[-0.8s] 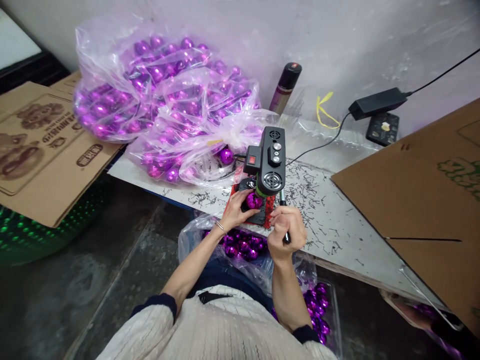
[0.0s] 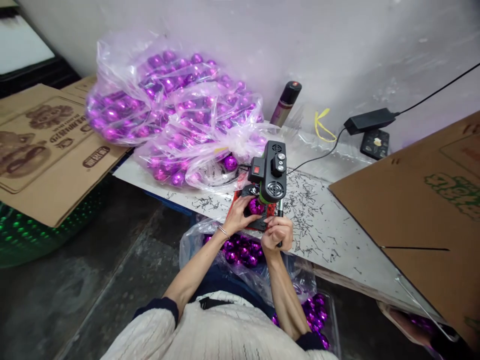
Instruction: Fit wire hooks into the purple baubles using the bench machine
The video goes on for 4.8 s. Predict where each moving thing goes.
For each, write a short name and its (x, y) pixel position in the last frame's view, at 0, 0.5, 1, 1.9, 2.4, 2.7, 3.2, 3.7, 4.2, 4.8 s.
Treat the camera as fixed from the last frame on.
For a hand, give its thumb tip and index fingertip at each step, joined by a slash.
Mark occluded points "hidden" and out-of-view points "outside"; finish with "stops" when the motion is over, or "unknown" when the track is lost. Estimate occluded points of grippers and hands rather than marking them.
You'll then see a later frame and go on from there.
black machine lever handle: (279, 234) (299, 228) (286, 233) (291, 233) (290, 233) (280, 235) (279, 234) (294, 228) (286, 232) (286, 234)
shiny purple bauble: (256, 207) (253, 214) (219, 266) stops
shiny purple bauble: (230, 162) (230, 162) (230, 162) (230, 162) (230, 162) (230, 162) (230, 162) (230, 162) (230, 162) (224, 175)
left hand: (260, 216)/(256, 198) (258, 232)/(250, 207) (235, 160)/(228, 162) (257, 214)/(252, 195) (259, 217)/(257, 197) (259, 218)/(255, 198) (258, 216)/(255, 197) (257, 218)/(252, 197) (233, 196)/(232, 186) (228, 174)/(224, 167)
right hand: (278, 233)/(267, 233) (293, 213)/(280, 224) (284, 221)/(271, 230) (285, 219)/(275, 226) (285, 221)/(275, 227) (278, 228)/(268, 231) (278, 231)/(267, 232) (290, 217)/(277, 225) (283, 221)/(271, 229) (284, 221)/(273, 229)

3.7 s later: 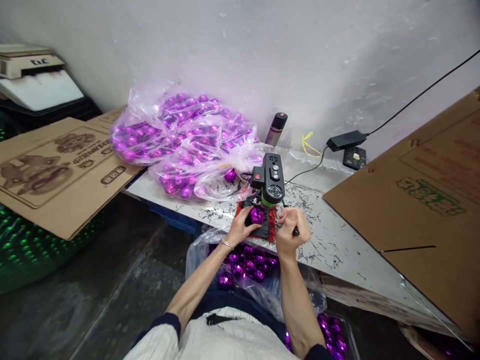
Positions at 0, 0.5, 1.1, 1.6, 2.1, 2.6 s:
shiny purple bauble: (230, 175) (230, 175) (229, 186) (255, 214) stops
left hand: (260, 226)/(254, 207) (237, 206)/(236, 196) (232, 185)/(228, 180) (259, 222)/(252, 206) stops
right hand: (288, 216)/(278, 225) (283, 221)/(273, 230) (284, 220)/(275, 229) (285, 217)/(278, 225) (284, 219)/(277, 226) (281, 223)/(274, 229)

